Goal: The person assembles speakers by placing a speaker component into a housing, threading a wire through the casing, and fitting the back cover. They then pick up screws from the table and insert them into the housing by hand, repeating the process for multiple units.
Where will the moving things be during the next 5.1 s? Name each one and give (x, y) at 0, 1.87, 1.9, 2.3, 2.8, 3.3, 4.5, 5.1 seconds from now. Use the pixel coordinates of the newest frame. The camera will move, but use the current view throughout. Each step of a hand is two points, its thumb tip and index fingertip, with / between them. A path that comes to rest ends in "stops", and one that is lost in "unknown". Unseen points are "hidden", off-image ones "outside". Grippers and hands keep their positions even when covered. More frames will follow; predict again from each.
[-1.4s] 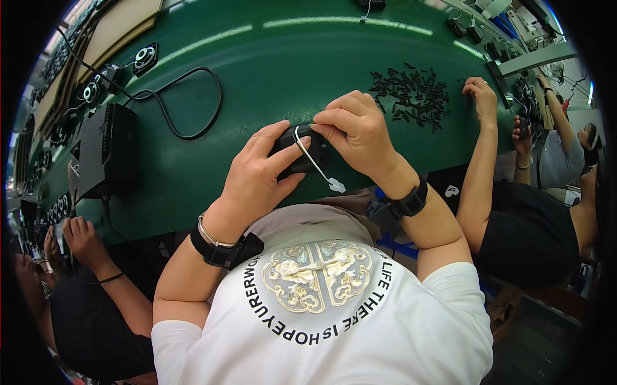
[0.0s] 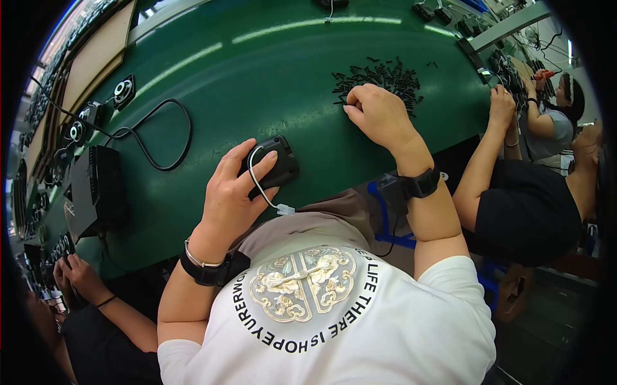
black speaker housing with white wire: (273, 164) (276, 158) (275, 159) (270, 160) (259, 169) (271, 159) (274, 163) (278, 159)
right hand: (349, 106)/(353, 101) (356, 103)/(353, 98) (353, 104)/(350, 98) (280, 180)/(274, 176) (266, 187)/(266, 182) (381, 123)/(384, 118) (256, 136)/(256, 133) (257, 146)/(258, 144)

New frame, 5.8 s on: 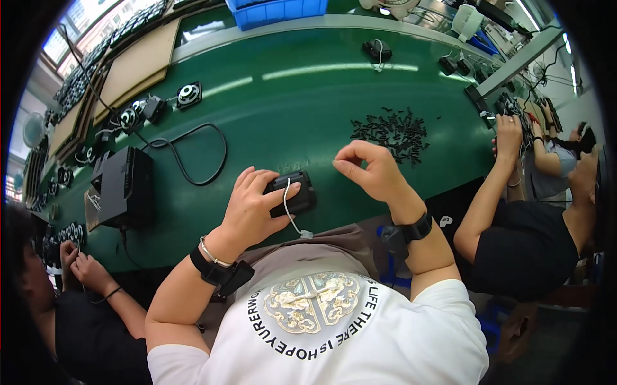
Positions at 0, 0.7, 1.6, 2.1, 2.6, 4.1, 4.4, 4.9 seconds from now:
black speaker housing with white wire: (291, 193) (315, 38) (316, 50) (321, 47) stops
black back cover with white wire: (153, 109) (153, 109) (153, 109) (153, 109) (153, 109) (153, 109) (190, 106) (210, 88)
silver speaker driver in black frame: (189, 94) (189, 94) (189, 94) (189, 94) (189, 94) (189, 94) (208, 88) (232, 74)
left hand: (286, 216)/(298, 188) (295, 52)/(295, 34) (299, 60)/(300, 46) (301, 51)/(295, 51) (302, 49)/(295, 49) (190, 92)/(170, 86) (182, 93)/(180, 90) (199, 86)/(200, 72)
right hand: (336, 167)/(338, 164) (388, 177)/(395, 179) unknown

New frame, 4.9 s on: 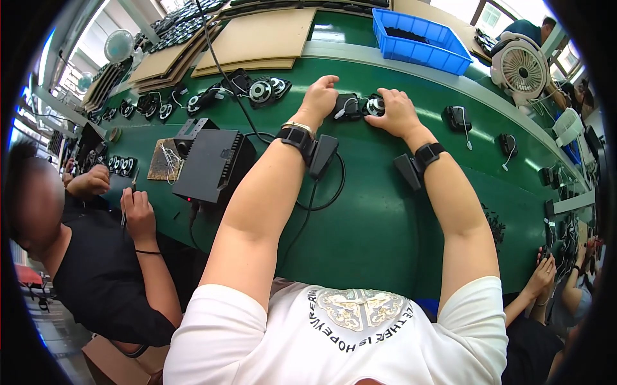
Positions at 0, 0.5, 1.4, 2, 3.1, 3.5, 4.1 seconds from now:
black back cover with white wire: (347, 107) (385, 112) (418, 149) (401, 282) (400, 266) stops
silver speaker driver in black frame: (375, 105) (376, 111) (381, 135) (393, 259) (386, 268) stops
left hand: (331, 95)/(336, 80) (347, 115)/(365, 97) (357, 100)/(356, 106) (371, 202)/(372, 207) (394, 233)/(394, 226) (389, 248)/(396, 229) (376, 265)/(410, 220)
right hand: (368, 118)/(379, 91) (366, 123)/(380, 101) (366, 148)/(386, 125) (377, 256)/(400, 223) (388, 261)/(408, 230) (389, 264)/(409, 232) (397, 271)/(414, 241)

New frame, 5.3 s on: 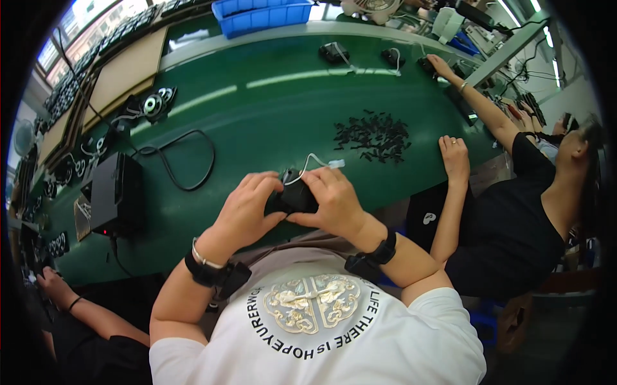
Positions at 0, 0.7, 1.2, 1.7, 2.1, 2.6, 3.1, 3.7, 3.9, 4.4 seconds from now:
black back cover with white wire: (295, 194) (290, 205) (289, 209) (284, 200) (277, 204) (270, 204) (263, 207) (290, 194) stops
left hand: (283, 216)/(282, 183) (279, 224)/(283, 190) (277, 231)/(285, 197) (271, 222)/(288, 189) (266, 224)/(283, 193) (257, 228)/(273, 196) (256, 230)/(272, 197) (282, 215)/(295, 181) (286, 216)/(296, 184) (287, 218)/(297, 185)
right hand: (294, 215)/(304, 174) (299, 219)/(283, 182) (302, 223)/(284, 187) (313, 213)/(303, 172) (309, 205)/(301, 183) (336, 190)/(333, 187) (353, 183)/(355, 176) (364, 161)/(366, 157) (354, 161)/(357, 157) (308, 175)/(309, 170)

